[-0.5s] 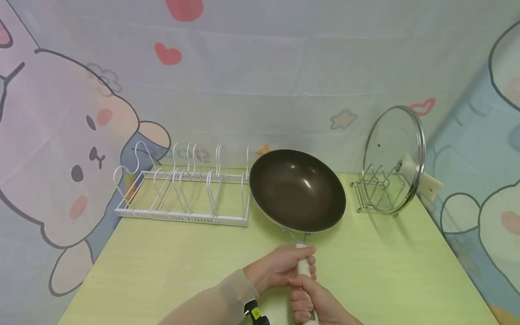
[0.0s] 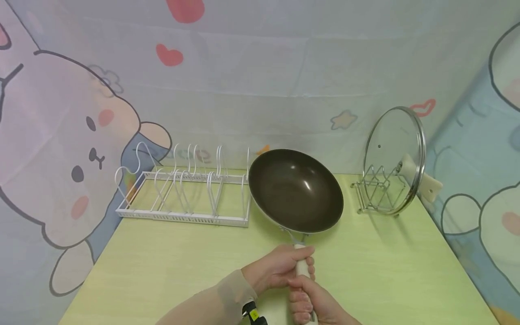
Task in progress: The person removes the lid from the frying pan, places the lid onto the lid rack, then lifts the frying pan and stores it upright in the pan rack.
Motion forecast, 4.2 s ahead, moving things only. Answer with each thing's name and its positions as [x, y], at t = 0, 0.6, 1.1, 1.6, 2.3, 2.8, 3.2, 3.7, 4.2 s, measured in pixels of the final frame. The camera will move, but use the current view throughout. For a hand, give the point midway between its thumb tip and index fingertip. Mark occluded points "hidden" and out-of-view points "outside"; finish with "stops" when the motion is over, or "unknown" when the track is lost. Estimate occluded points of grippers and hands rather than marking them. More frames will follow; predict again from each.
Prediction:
white frying pan with dark interior: [296, 193] [294, 191] [289, 187] [285, 184] [278, 181] [277, 180] [274, 179] [277, 175] [272, 165]
left hand: [307, 245] [306, 243] [306, 242] [304, 242] [298, 238] [296, 239] [296, 239] [292, 237] [285, 234]
right hand: [294, 281] [296, 278] [296, 275] [297, 275] [295, 276] [293, 276] [290, 279] [285, 276] [275, 273]

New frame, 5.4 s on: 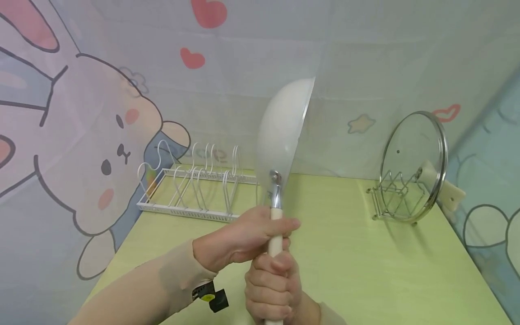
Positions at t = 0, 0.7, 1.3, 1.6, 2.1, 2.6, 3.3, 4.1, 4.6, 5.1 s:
white frying pan with dark interior: [283, 139] [276, 123] [251, 113] [246, 116] [247, 126] [246, 135] [247, 141] [249, 144] [249, 146] [251, 149]
left hand: [288, 225] [280, 218] [259, 210] [256, 210] [256, 212] [256, 215] [257, 217] [259, 219] stops
right hand: [277, 263] [268, 262] [244, 256] [242, 255] [244, 255] [242, 254] [244, 254] [246, 255] [248, 256] [250, 255]

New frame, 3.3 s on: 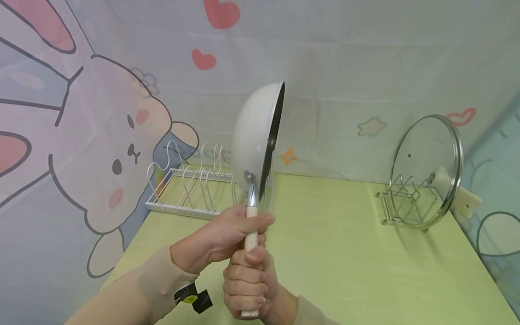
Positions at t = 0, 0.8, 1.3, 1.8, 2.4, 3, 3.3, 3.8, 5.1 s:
white frying pan with dark interior: [257, 143] [259, 146] [259, 148] [261, 151] [261, 154] [262, 160] [261, 162] [261, 165] [258, 171]
left hand: [266, 219] [267, 221] [268, 222] [270, 223] [271, 226] [273, 230] [274, 231] [275, 233] [273, 237]
right hand: [253, 257] [255, 258] [257, 259] [260, 258] [262, 260] [264, 265] [266, 268] unknown

